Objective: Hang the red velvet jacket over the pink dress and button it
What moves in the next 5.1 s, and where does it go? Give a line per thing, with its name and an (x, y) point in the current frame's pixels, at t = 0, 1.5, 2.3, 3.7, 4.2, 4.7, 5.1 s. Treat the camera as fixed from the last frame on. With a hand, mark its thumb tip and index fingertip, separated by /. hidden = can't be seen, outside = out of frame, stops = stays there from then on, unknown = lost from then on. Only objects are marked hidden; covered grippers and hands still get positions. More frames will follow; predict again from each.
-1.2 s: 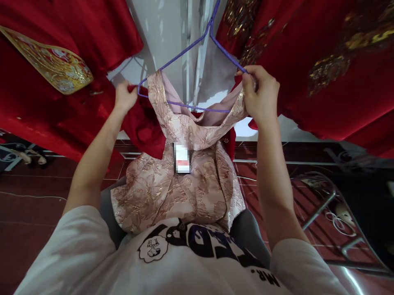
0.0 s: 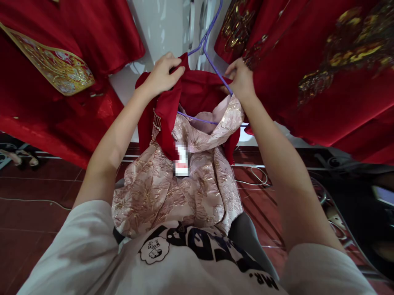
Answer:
purple clothes hanger: (206, 80) (206, 54) stops
red velvet jacket: (182, 102) (193, 105) (192, 104) (192, 105) (192, 108) stops
left hand: (182, 69)/(172, 73) (194, 107)/(192, 99) (187, 115)/(188, 113) (192, 118)/(194, 119) (197, 113)/(193, 127) (190, 123)/(190, 131) (198, 141)/(190, 140)
right hand: (220, 86)/(222, 74) (202, 103)/(205, 97) (192, 115)/(194, 108) (192, 113)/(198, 102) (201, 139)/(208, 127) (206, 140)/(206, 134) (200, 138)/(207, 129)

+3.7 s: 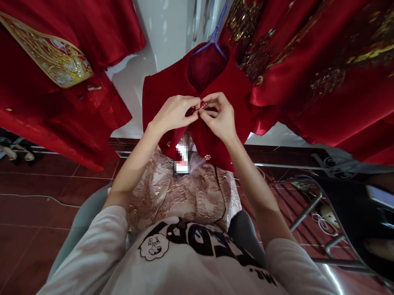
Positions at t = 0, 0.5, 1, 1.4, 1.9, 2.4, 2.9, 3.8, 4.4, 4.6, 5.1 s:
left hand: (194, 114)/(197, 115) (199, 109)/(194, 123) (192, 120)/(192, 128) (200, 138)/(192, 137) (201, 132)/(197, 135) (165, 124)/(169, 120) (171, 123)/(174, 117) (170, 124)/(170, 119) (171, 149)/(176, 148) (171, 150)/(176, 149) (174, 146)/(176, 145)
right hand: (194, 109)/(201, 98) (202, 136)/(210, 124) (207, 137)/(208, 131) (201, 135)/(209, 126) (193, 138)/(202, 128) (191, 142)/(190, 136) (173, 116)/(174, 115) (176, 120)/(177, 117) (194, 146)/(197, 142) (195, 145)/(198, 143) (181, 142)/(189, 141)

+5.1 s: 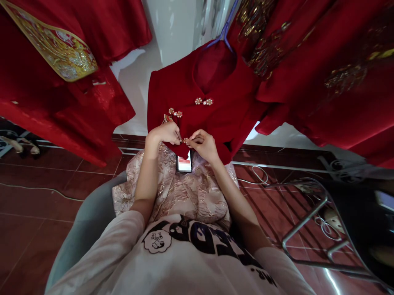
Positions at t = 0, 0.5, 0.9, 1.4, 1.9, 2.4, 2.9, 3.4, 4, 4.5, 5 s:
left hand: (177, 144)/(179, 143) (175, 142)/(179, 144) (177, 142)/(180, 142) (176, 147)/(180, 140) (179, 148)/(177, 144) (181, 140)/(182, 138) (187, 142)/(181, 134) (180, 146)/(178, 141) (181, 142)/(180, 140) (180, 113)/(178, 118) (177, 110)/(177, 115)
right hand: (185, 139)/(193, 139) (185, 142)/(187, 141) (185, 141)/(186, 142) (197, 133)/(197, 132) (191, 140)/(191, 137) (187, 142)/(189, 139) stops

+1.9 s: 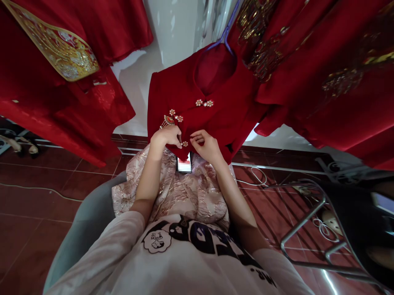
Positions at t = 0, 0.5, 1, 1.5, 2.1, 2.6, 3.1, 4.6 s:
left hand: (179, 148)/(177, 144) (181, 140)/(182, 139) (187, 142)/(181, 134) (180, 146)/(178, 141) (181, 142)/(180, 140) (180, 114)/(178, 119) (177, 110)/(177, 116) (205, 105)/(205, 101)
right hand: (191, 140)/(191, 138) (187, 143)/(189, 139) (187, 144)/(189, 141) (187, 145)/(188, 142) (187, 144)/(189, 141) (189, 143)/(193, 140) (188, 144)/(191, 142) (218, 101)/(220, 101)

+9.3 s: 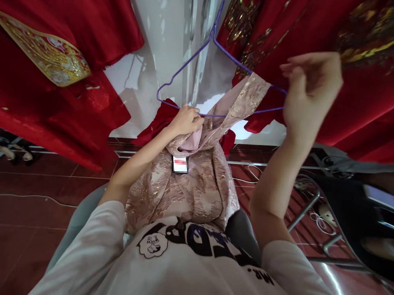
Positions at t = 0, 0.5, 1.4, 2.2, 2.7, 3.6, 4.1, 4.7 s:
purple clothes hanger: (214, 77) (212, 75) (210, 75) (206, 76) (206, 72) (206, 75) (206, 78) (211, 75)
pink brocade dress: (181, 180) (180, 179) (179, 176) (179, 176) (179, 174) (178, 191) stops
red velvet jacket: (159, 121) (159, 121) (159, 121) (148, 130) (141, 110) (168, 103) (171, 102) (188, 97)
left hand: (197, 120)/(191, 127) (162, 95)/(161, 93) (171, 66)/(170, 51) (158, 127)/(154, 126) (136, 56)/(139, 64) (185, 67)/(178, 73) (183, 77)/(178, 76) (185, 81)/(183, 80)
right hand: (285, 78)/(280, 69) (243, 78)/(234, 80) unknown

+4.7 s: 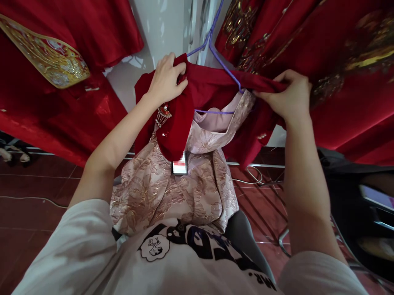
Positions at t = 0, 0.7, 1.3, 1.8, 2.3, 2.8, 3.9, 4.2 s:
purple clothes hanger: (211, 77) (207, 49) stops
red velvet jacket: (188, 98) (195, 101) (193, 101) (193, 100) (192, 100) (193, 101) (190, 106) (190, 106)
left hand: (184, 82)/(182, 81) (191, 101)/(191, 97) (187, 113)/(186, 111) (191, 117)/(192, 115) (194, 117)/(194, 116) (196, 115)/(196, 114) (192, 123)/(186, 129) (191, 134)/(189, 135)
right hand: (259, 90)/(273, 88) (192, 95)/(200, 101) (193, 112)/(195, 105) (194, 110)/(194, 104) (192, 112)/(194, 104) (193, 115)/(198, 99) (191, 136)/(194, 128) (185, 138)/(196, 131)

